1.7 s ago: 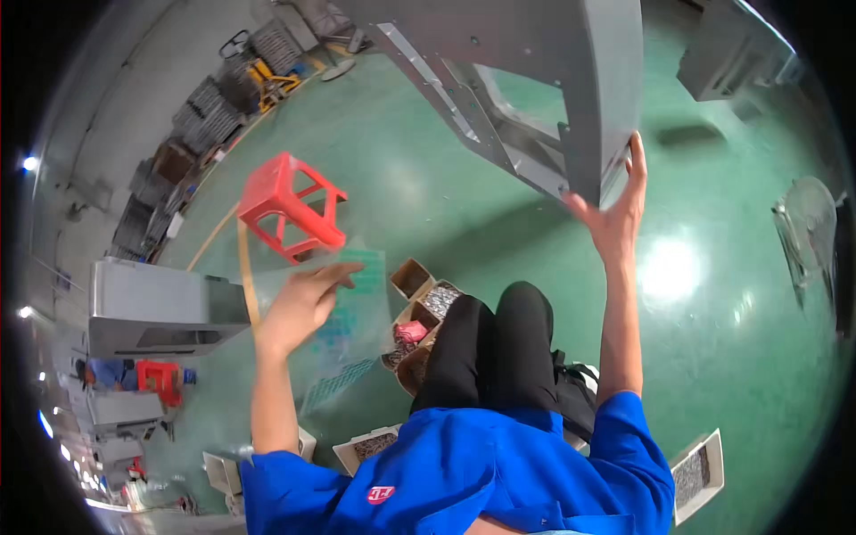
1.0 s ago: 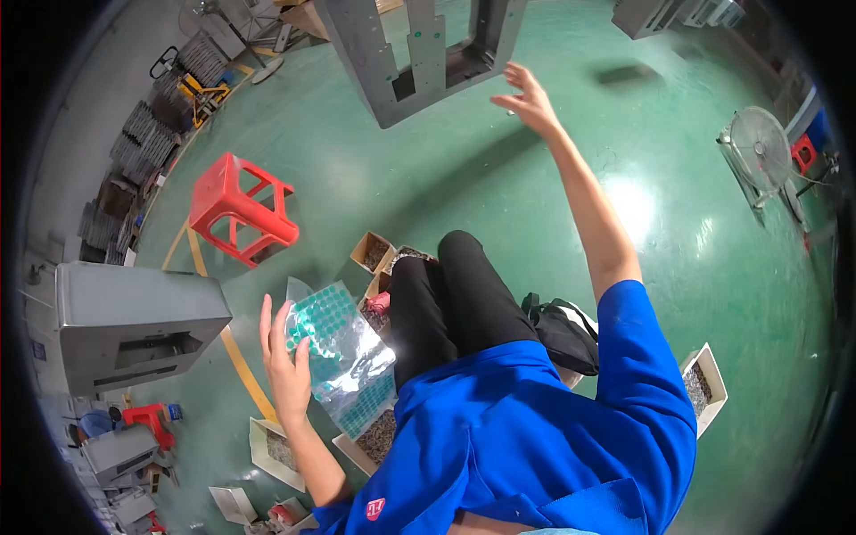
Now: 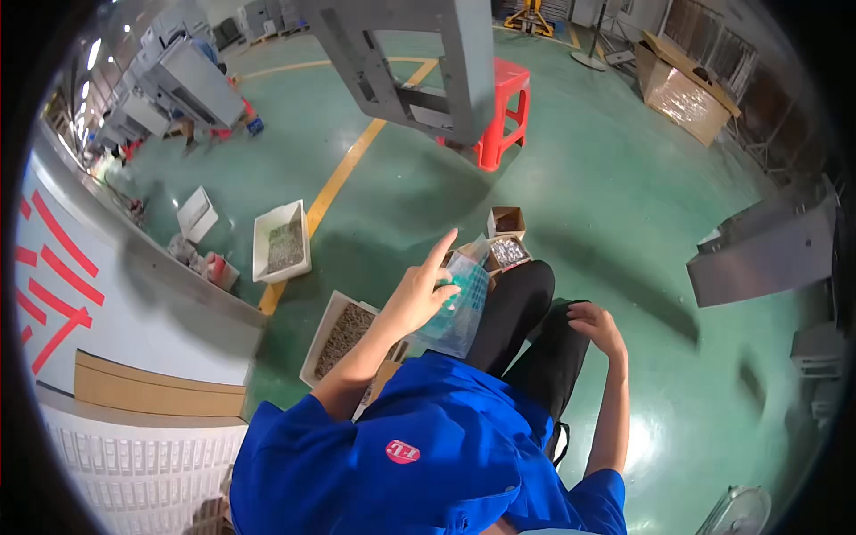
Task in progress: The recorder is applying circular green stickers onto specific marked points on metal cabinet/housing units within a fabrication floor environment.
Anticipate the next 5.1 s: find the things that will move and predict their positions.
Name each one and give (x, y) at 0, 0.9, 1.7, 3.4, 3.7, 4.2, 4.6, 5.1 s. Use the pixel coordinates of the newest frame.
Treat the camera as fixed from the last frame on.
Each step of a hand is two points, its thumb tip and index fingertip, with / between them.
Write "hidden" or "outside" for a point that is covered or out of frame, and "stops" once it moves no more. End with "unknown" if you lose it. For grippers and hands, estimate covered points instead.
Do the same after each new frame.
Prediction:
clear sheets of green dot stickers: (455, 301) (386, 237) (393, 141) (401, 175) (418, 183) (390, 193) (381, 205) (403, 211)
grey metal cabinet housing: (405, 62) (405, 62) (475, 103) (456, 79) (462, 83) (461, 77) (476, 134) (491, 89)
left hand: (455, 291)/(453, 235) (393, 205)/(397, 205) (408, 65)/(406, 67) (416, 179)/(445, 175) (438, 175)/(465, 174) (440, 173)/(465, 172) (438, 168)/(456, 166) (455, 174)/(475, 157)
right hand: (574, 324)/(573, 309) (593, 237)/(587, 231) (585, 103)/(576, 102) (407, 267)/(426, 203) (414, 265)/(420, 215) (427, 258)/(434, 214) (466, 241)/(479, 194) (501, 231)/(517, 196)

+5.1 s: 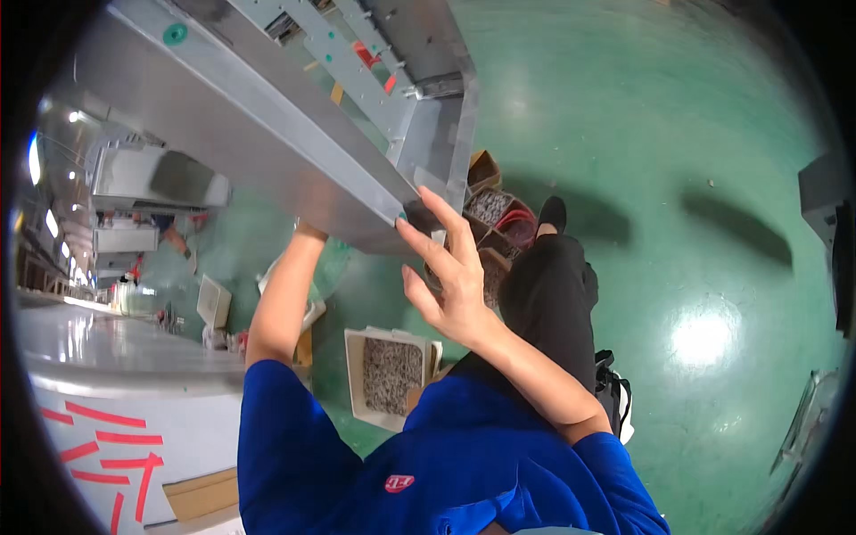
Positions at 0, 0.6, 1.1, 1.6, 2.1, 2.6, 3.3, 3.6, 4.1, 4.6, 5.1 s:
clear sheets of green dot stickers: (329, 265) (355, 274) (373, 305) (399, 335) (409, 350) (392, 346) (369, 329) (377, 325) (396, 323) (382, 305) (390, 294)
grey metal cabinet housing: (294, 107) (342, 55) (430, 2) (459, 2) outside outside (275, 257) stops
left hand: (368, 190)/(379, 158) (411, 182)/(421, 153) (403, 230)/(411, 210) (422, 263)/(433, 245) (430, 279)/(441, 261) (429, 272)/(434, 256) (417, 275)/(411, 259) (424, 277)/(417, 256) (409, 251)/(402, 230) (430, 218)/(432, 203) (345, 94)/(348, 87)
right hand: (414, 271)/(405, 224) (461, 260)/(472, 215) (458, 265)/(481, 210) (463, 264)/(483, 209) (492, 253)/(524, 203) (636, 213)/(671, 180) (436, 281)/(449, 220) (422, 311)/(419, 297) (423, 287)/(418, 275) (430, 254)/(426, 248) (427, 260)/(424, 256)

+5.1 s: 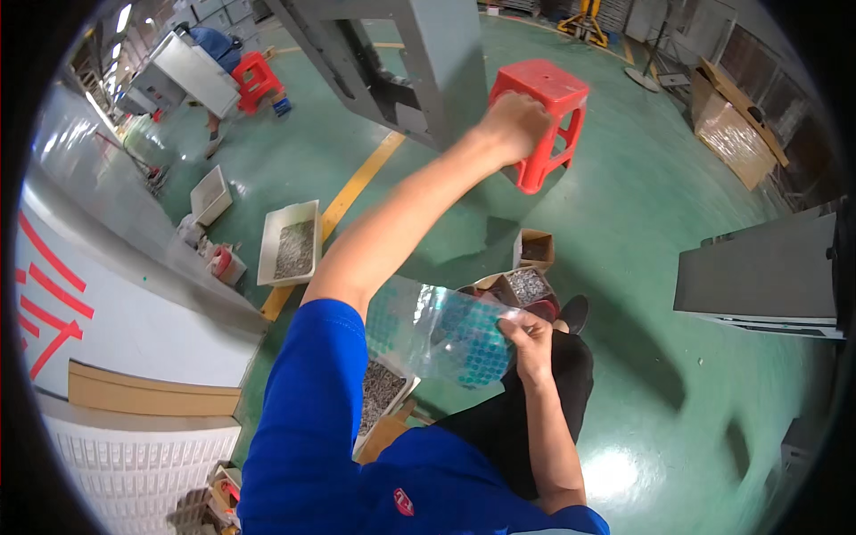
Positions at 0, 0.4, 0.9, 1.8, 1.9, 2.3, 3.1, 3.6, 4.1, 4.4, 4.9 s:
clear sheets of green dot stickers: (448, 334) (466, 334) (451, 335) (461, 333) (460, 335) (461, 336) (466, 359) (473, 356) (455, 364) (443, 366) (457, 367)
grey metal cabinet housing: (395, 64) (383, 52) (375, 80) (321, 66) (325, 57) (362, 44) (406, 96) (414, 104) (425, 92) (441, 92) (493, 86)
left hand: (528, 130)/(533, 126) (484, 110)/(496, 96) (420, 153)/(355, 116) (291, 158)/(294, 139) (283, 162)/(262, 139) (367, 124)/(290, 101) (369, 119)/(339, 77) (374, 125)/(354, 79) (382, 130)/(355, 82) (397, 136)/(367, 82) (495, 179)/(424, 94)
right hand: (503, 324)/(502, 319) (501, 320)/(499, 314) (506, 328)/(504, 323) (511, 329)/(507, 325) (512, 330)/(507, 325) (510, 331)/(506, 327) (502, 340)/(497, 336) (493, 346)/(489, 341) stops

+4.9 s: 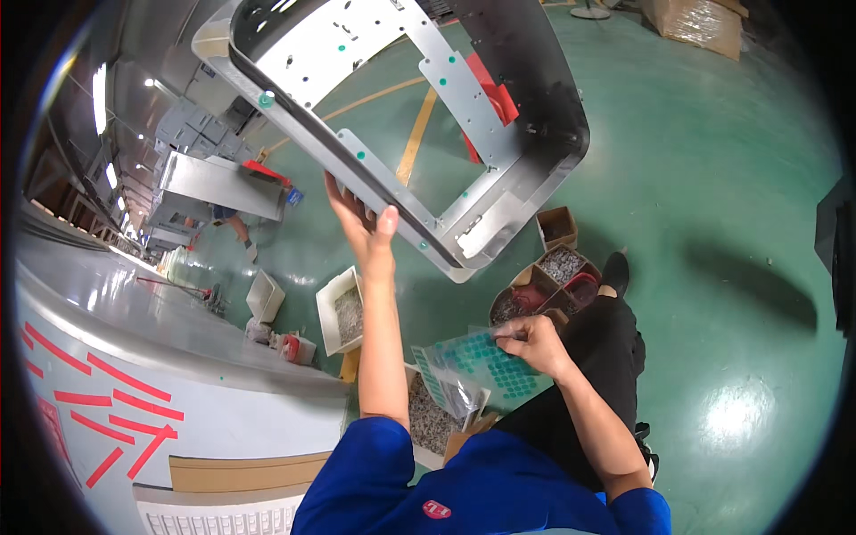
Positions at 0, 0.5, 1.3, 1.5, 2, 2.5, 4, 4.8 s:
clear sheets of green dot stickers: (477, 370) (486, 372) (487, 370) (487, 374) (513, 379) (449, 370) (513, 323) (517, 316)
grey metal cabinet housing: (399, 120) (419, 99) (463, 131) (468, 125) (497, 141) (614, 115) (682, 187) (682, 187)
left hand: (395, 210)/(330, 171) (449, 200)/(358, 170) (430, 217)/(368, 162) (462, 225)/(386, 162) (595, 222)/(442, 161) (577, 243)/(507, 196) (471, 290)/(458, 308) (474, 290)/(470, 295)
right hand: (501, 344)/(496, 335) (501, 344)/(497, 335) (499, 346)/(494, 336) (498, 347)/(493, 336) (504, 340)/(501, 332) (513, 328)/(511, 318) (564, 289)/(550, 276) (577, 290)/(556, 276)

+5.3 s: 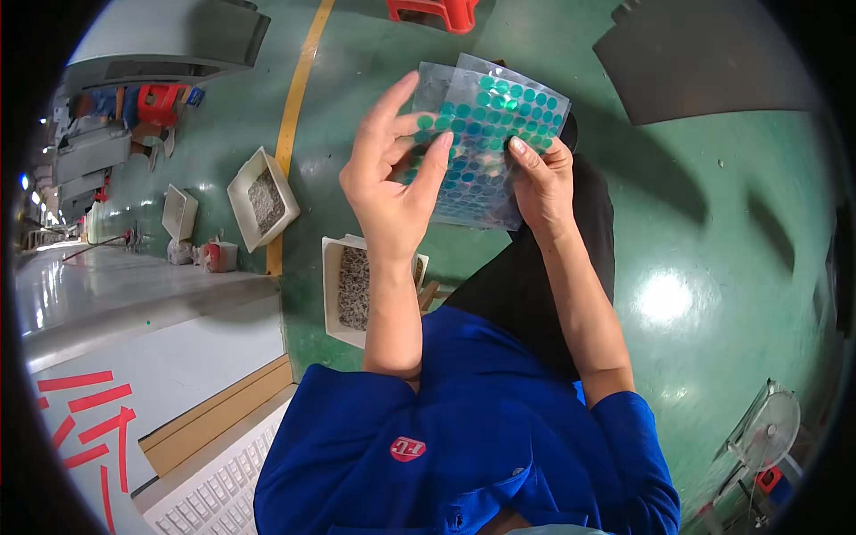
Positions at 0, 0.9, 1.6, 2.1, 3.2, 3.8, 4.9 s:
grey metal cabinet housing: (167, 40) (167, 40) (167, 40) (167, 40) (174, 31) (153, 22) outside
left hand: (447, 136)/(418, 92) (421, 112)/(416, 106) (298, 165)/(280, 151) (249, 73)/(219, 75) outside outside (253, 43)/(182, 70)
right hand: (516, 142)/(510, 129) (516, 144)/(508, 132) (531, 139)/(527, 129) (536, 138)/(532, 127) (527, 138)/(525, 131) (525, 139)/(520, 132) (509, 141)/(503, 136)

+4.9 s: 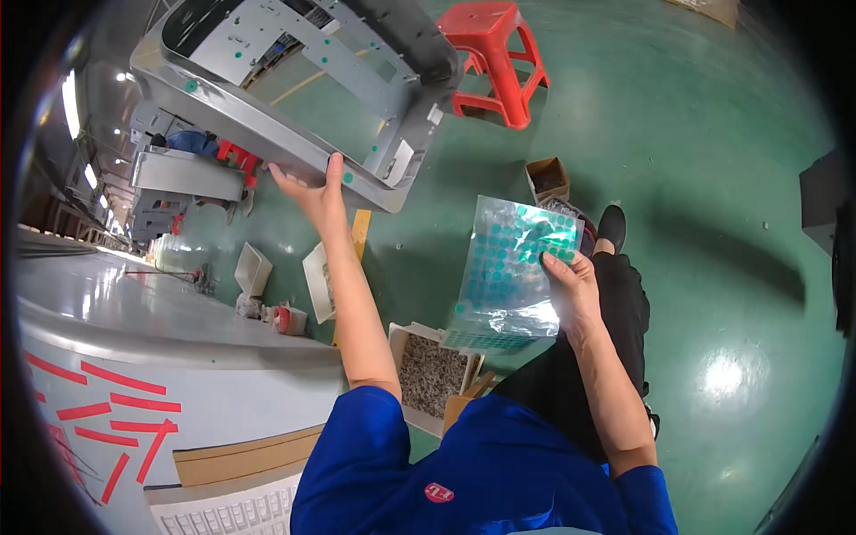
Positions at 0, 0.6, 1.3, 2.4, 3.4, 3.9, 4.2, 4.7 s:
clear sheets of green dot stickers: (515, 267) (517, 269) (515, 283) (513, 307) (470, 296) (471, 305) (502, 296) (524, 302)
grey metal cabinet housing: (301, 96) (358, 69) (360, 85) (396, 93) (431, 72) (461, 21) (503, 9) outside
left hand: (337, 156)/(275, 164) (349, 140)/(302, 125) (331, 160)/(298, 140) (357, 164)/(327, 128) (400, 144)/(357, 102) (448, 147)/(391, 97) (470, 143)/(406, 91) (574, 155)/(469, 89)
right hand: (546, 256)/(542, 251) (544, 258)/(540, 251) (538, 273)/(534, 271) (536, 298)/(532, 294) (486, 297)/(488, 289) (487, 311)/(488, 291) (521, 304)/(528, 294) (533, 303)/(543, 293)

